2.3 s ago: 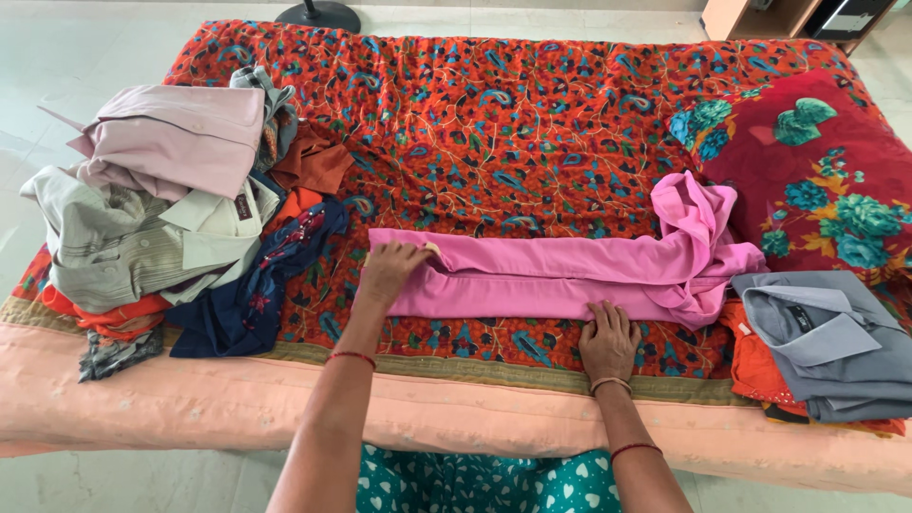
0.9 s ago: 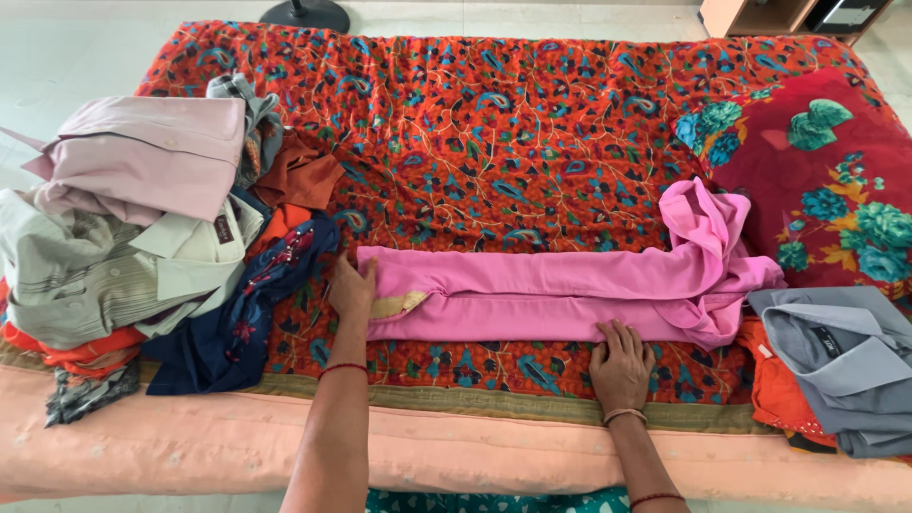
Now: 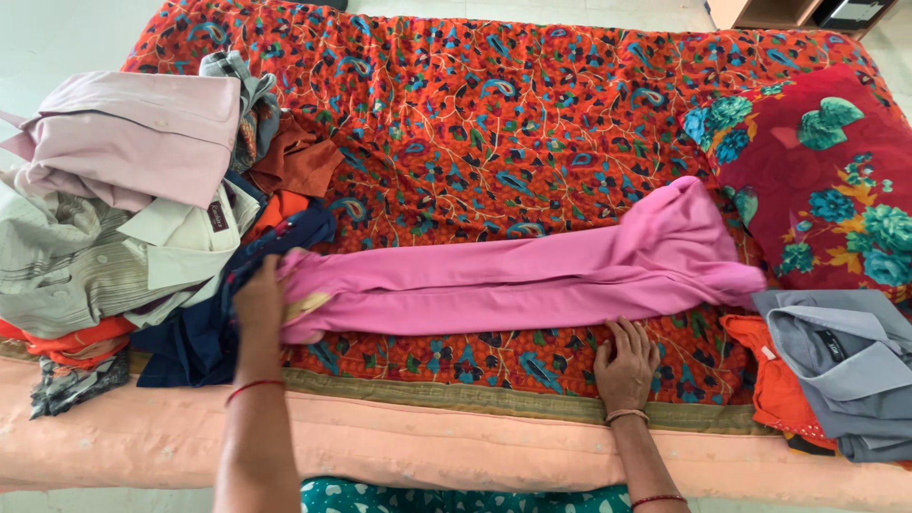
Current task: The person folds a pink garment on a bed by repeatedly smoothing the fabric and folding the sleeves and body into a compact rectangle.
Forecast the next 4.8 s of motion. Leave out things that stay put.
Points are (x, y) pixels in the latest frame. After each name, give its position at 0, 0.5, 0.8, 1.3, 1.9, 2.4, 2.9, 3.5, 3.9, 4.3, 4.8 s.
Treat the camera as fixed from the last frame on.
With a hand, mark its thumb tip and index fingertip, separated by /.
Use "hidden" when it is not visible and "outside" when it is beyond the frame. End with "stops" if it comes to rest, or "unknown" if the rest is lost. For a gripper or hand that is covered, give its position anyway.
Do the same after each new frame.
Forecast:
pink garment with gold trim: (520, 282) (504, 281) (499, 280) (497, 273) (491, 277) (498, 278) (495, 278) (503, 276) (506, 278) (507, 278) (516, 275)
left hand: (296, 269)/(280, 263) (427, 344)/(429, 304) (414, 317)/(409, 290) (461, 286)/(430, 261) stops
right hand: (608, 341)/(611, 320) (607, 342)/(611, 323) (608, 343)/(613, 324) (605, 288)/(616, 273) (724, 292)/(720, 283) (642, 323)/(634, 276) (776, 240)/(764, 234) (702, 248)/(692, 240) (639, 218)/(646, 192) (771, 242)/(815, 249) (667, 300)/(661, 273)

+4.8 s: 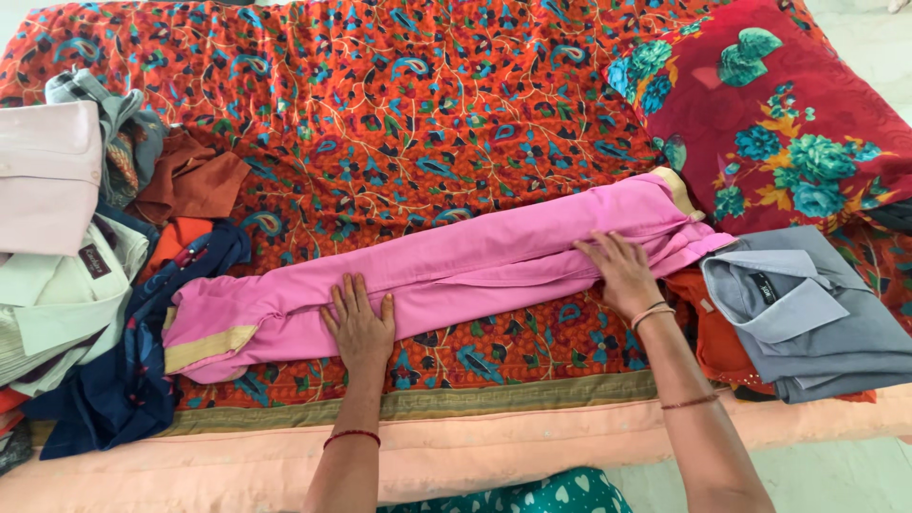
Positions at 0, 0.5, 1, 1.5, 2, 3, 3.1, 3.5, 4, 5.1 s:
pink garment with gold trim: (449, 274) (446, 274) (442, 278) (447, 278) (439, 271) (374, 327) (372, 324) (376, 330) stops
left hand: (389, 295)/(354, 275) (389, 295)/(355, 274) (389, 299)/(353, 276) (414, 338)/(405, 296) (355, 303)/(361, 273) (373, 349)/(343, 317) (371, 350)/(343, 318) stops
right hand: (607, 274)/(597, 247) (712, 179)/(728, 149) (503, 337)/(488, 298) (516, 306)/(515, 270) (533, 298)/(520, 264) (573, 277)/(571, 265) (562, 272)/(553, 261) (597, 301)/(584, 295) (548, 299)/(544, 273) (582, 298)/(565, 271)

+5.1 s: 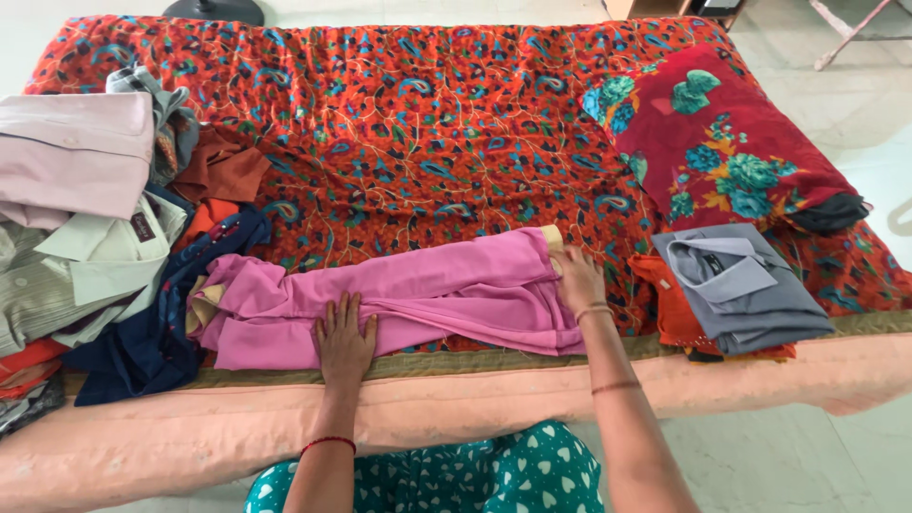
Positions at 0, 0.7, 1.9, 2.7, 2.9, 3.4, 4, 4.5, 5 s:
right hand: (565, 278)/(550, 255) (548, 221)/(550, 213) (541, 186)/(555, 172) (575, 261)/(580, 280) (606, 268)/(610, 266) (561, 352)/(558, 323) (562, 342)/(553, 323) (584, 317)/(574, 321) (585, 343)/(582, 334)

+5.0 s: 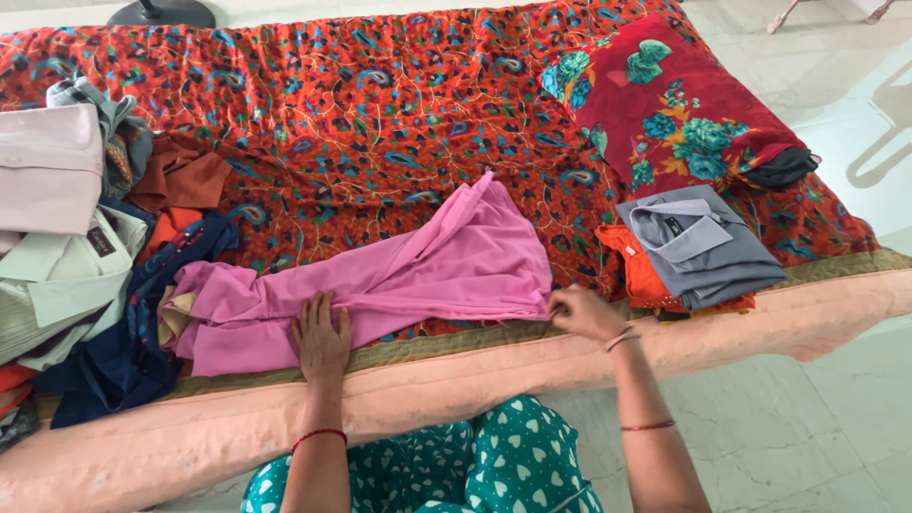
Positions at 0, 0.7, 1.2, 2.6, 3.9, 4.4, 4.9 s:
right hand: (553, 318)/(549, 310) (547, 239)/(554, 244) (562, 229)/(559, 216) (523, 216)/(526, 209) (480, 190)/(478, 192) (565, 251)/(571, 243) (513, 219)/(539, 225)

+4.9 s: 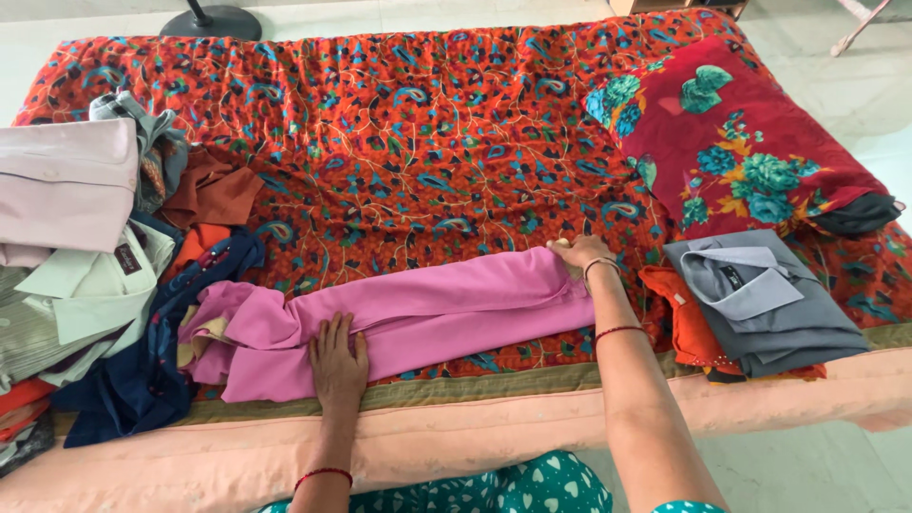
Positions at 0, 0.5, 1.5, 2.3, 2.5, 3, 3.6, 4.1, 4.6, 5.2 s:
pink garment with gold trim: (392, 319) (393, 320) (394, 318) (395, 317) (393, 317) (368, 322) (360, 324) stops
left hand: (360, 335)/(348, 315) (360, 335)/(348, 315) (361, 333)/(349, 312) (361, 332)/(350, 311) (361, 332)/(350, 311) (361, 332)/(348, 312) (359, 332)/(348, 313) (398, 305)/(388, 284) (467, 268)/(448, 257) (502, 286)/(484, 261)
right hand: (549, 245)/(576, 252) (546, 255)/(556, 246) (599, 266)/(611, 247) (572, 274)/(595, 278) (569, 265)/(581, 264) (486, 275)/(489, 266) (491, 281)/(491, 256) (481, 289)/(480, 267) (487, 290)/(486, 268) (495, 277)/(490, 256)

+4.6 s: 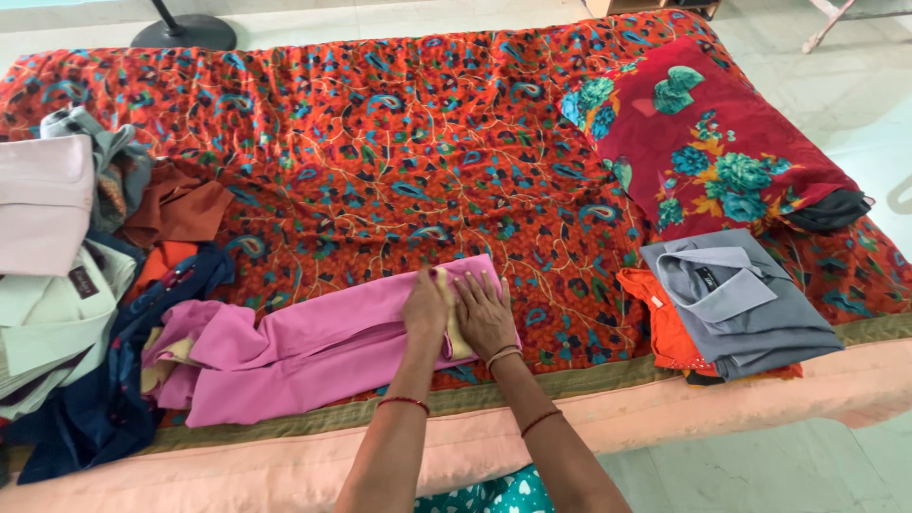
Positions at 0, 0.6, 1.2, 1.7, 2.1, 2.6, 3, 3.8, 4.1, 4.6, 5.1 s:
pink garment with gold trim: (335, 342) (332, 341) (341, 342) (371, 344) (343, 342) (343, 340) (333, 341) (330, 345) (337, 342) (346, 342) (402, 345)
left hand: (441, 280)/(423, 269) (476, 298)/(458, 273) (465, 307)/(443, 283) (545, 320)/(525, 296) (495, 311)/(500, 298) (421, 306)/(425, 296) (478, 306)/(474, 286) (475, 308)/(444, 284) (460, 323)/(433, 296) (471, 351)/(451, 322) (525, 343)/(525, 328)
right hand: (461, 302)/(460, 279) (471, 288)/(466, 267) (491, 325)/(486, 284) (586, 320)/(583, 274) (522, 323)/(515, 282) (444, 349)/(430, 315) (493, 302)/(485, 287) (481, 308)/(492, 280) (483, 321)/(498, 294) (508, 351)/(507, 315) (579, 341)/(571, 303)

